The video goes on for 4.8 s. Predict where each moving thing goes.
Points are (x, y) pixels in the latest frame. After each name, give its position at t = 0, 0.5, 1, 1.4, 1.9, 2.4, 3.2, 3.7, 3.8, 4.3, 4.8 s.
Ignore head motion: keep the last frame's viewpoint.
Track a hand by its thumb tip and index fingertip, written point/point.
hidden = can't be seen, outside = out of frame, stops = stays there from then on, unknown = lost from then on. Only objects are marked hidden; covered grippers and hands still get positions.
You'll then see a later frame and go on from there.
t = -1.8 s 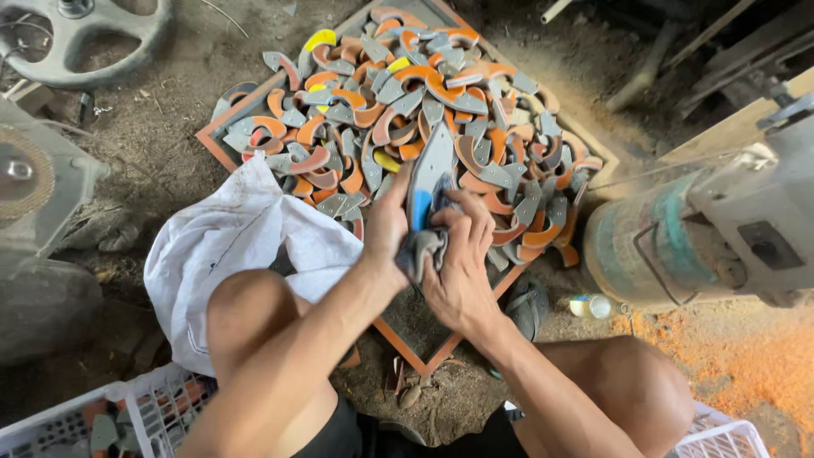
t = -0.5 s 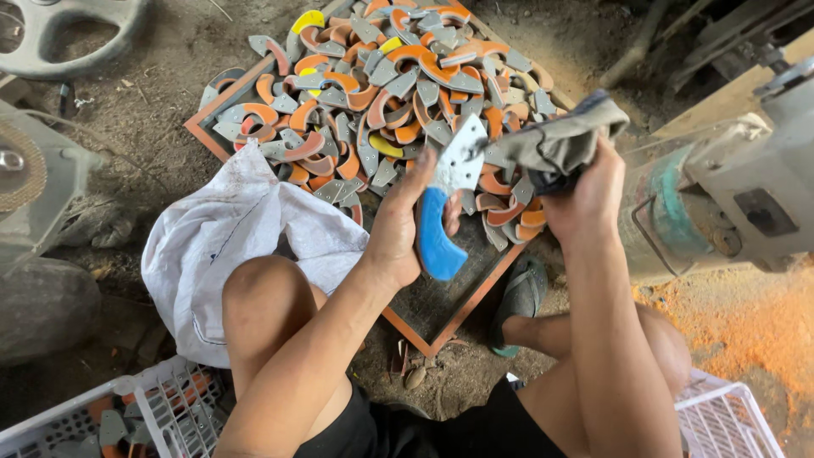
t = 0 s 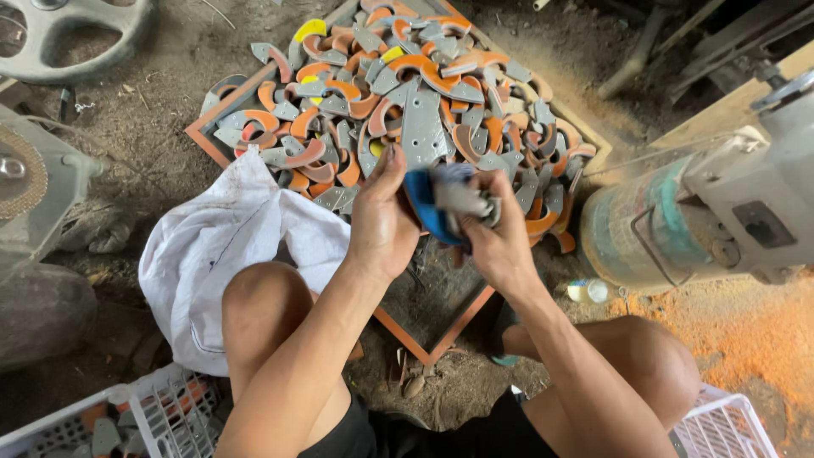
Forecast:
gray metal piece with blue curved handle: (424, 172) (374, 176) (434, 188) (442, 209) (451, 227) (462, 240) (469, 224) (469, 220) (464, 226) (434, 206) (290, 206)
gray rag: (460, 197) (475, 202) (458, 207) (489, 191) (509, 213) (482, 202) (554, 148) (494, 208) (501, 192) (524, 183) (552, 157)
left hand: (394, 142)/(410, 143) (332, 130)/(383, 131) (398, 155)/(437, 151) (403, 150)/(446, 147) (424, 166)/(468, 185) (448, 185)/(473, 208) (456, 186)/(483, 201) (459, 188)/(473, 190) (457, 186)/(475, 198) (399, 159)/(441, 161) (328, 204)/(345, 174)
right hand: (455, 213)/(464, 186) (475, 215)/(462, 195) (462, 212)/(467, 200) (485, 203)/(480, 157) (514, 223)/(490, 182) (478, 211)/(482, 159) (550, 139)/(523, 136) (478, 207)/(488, 149) (483, 188)/(490, 151) (529, 159)/(508, 152) (551, 135)/(544, 130)

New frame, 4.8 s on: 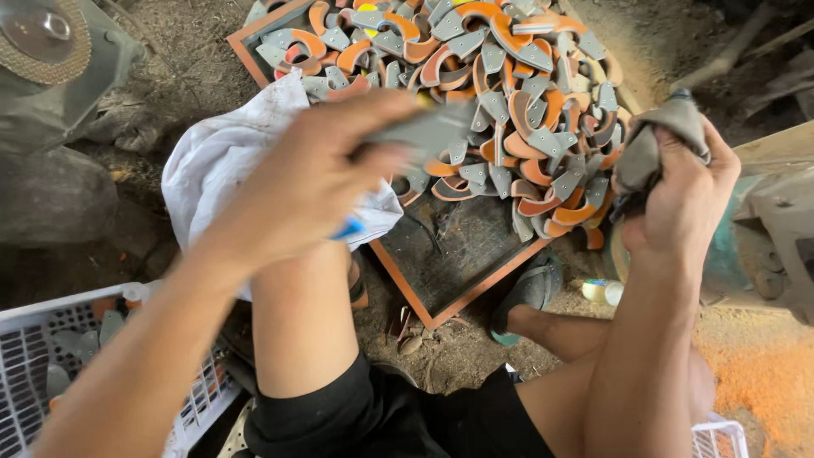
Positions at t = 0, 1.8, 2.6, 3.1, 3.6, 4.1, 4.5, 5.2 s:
gray metal piece with blue curved handle: (401, 146) (128, 324) hidden hidden (229, 314) stops
gray rag: (654, 153) hidden (780, 128) (655, 142) (510, 181) (484, 205) (515, 195) (504, 204)
gray metal piece with orange curved handle: hidden hidden hidden (492, 131) (478, 163) (464, 158) (484, 214) (477, 232)
left hand: (410, 155)/(433, 126) (99, 281)/(104, 279) (504, 113)/(476, 105) (469, 122)/(473, 121) (448, 104)/(490, 117) (417, 116)/(461, 119) (480, 146)/(520, 161) (475, 153)/(527, 175)
right hand: (660, 128)/(654, 121) (534, 137)/(531, 128) (787, 111)/(799, 94) (657, 147)/(653, 120) (520, 175)/(515, 176) (499, 202)/(497, 181) (500, 212)/(508, 161) (499, 222)/(514, 152)

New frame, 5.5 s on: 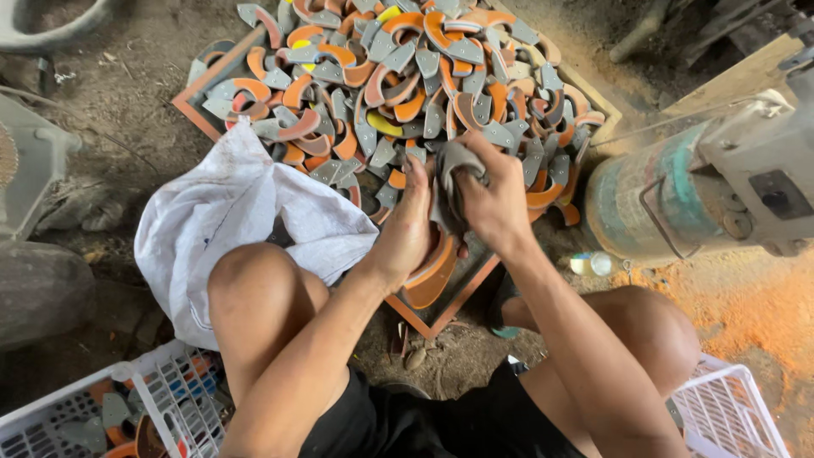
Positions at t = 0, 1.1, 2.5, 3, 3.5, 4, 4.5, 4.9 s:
gray rag: (454, 181) (467, 175) (464, 189) (492, 176) (486, 166) (481, 197) (478, 188) (472, 169)
gray metal piece with orange curved handle: (439, 242) (437, 217) (429, 224) (442, 213) (453, 206) (444, 192) (437, 202) (439, 205)
left hand: (407, 165)/(458, 157) (416, 164)/(452, 195) (412, 165)/(449, 209) (410, 176)/(448, 215) (425, 182)/(438, 215) (399, 169)/(442, 198) (407, 175)/(450, 192) (399, 166)/(455, 185)
right hand: (462, 174)/(451, 153) (462, 177)/(458, 155) (443, 203)/(457, 163) (487, 169)/(498, 136) (484, 165)/(486, 127) (469, 203)/(482, 127) (473, 175)/(472, 137) (464, 176)/(480, 135)

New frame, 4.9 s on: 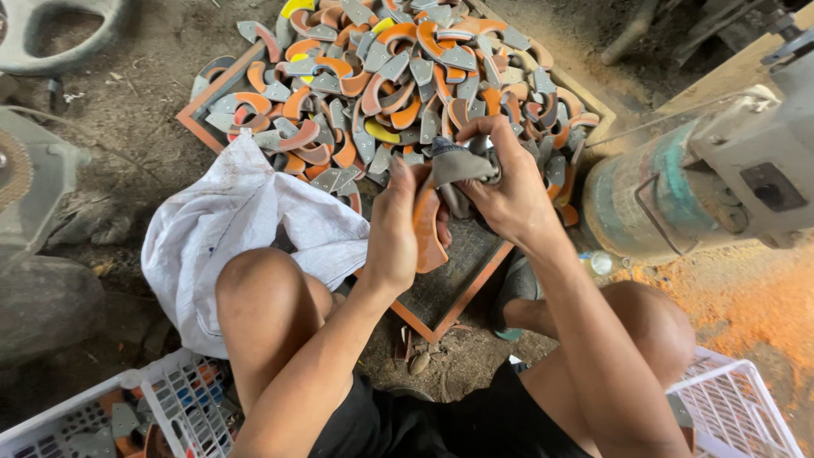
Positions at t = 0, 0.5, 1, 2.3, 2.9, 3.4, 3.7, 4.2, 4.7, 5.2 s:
gray rag: (460, 168) (400, 240) (451, 217) (442, 187) (461, 192) (447, 176) (460, 181) (456, 183) (455, 193) (494, 185)
gray metal piece with orange curved handle: (430, 204) (400, 162) (368, 153) (415, 176) (426, 208) (427, 228) (433, 218) (447, 225) (443, 227) (436, 229)
left hand: (388, 166)/(445, 184) (379, 163)/(384, 167) (333, 147)/(355, 148) (409, 196)/(428, 184) (395, 172)/(435, 180) (410, 180)/(443, 209) (417, 180)/(447, 198) (426, 185)/(456, 197) (428, 185)/(455, 218) (399, 187)/(447, 212)
right hand: (454, 175)/(466, 134) (413, 230)/(408, 204) (453, 234)/(444, 211) (442, 190)/(437, 157) (447, 196)/(450, 137) (419, 205)/(449, 131) (440, 161)/(443, 131) (436, 152)/(442, 148) (439, 172)/(442, 157) (531, 126)/(482, 134)

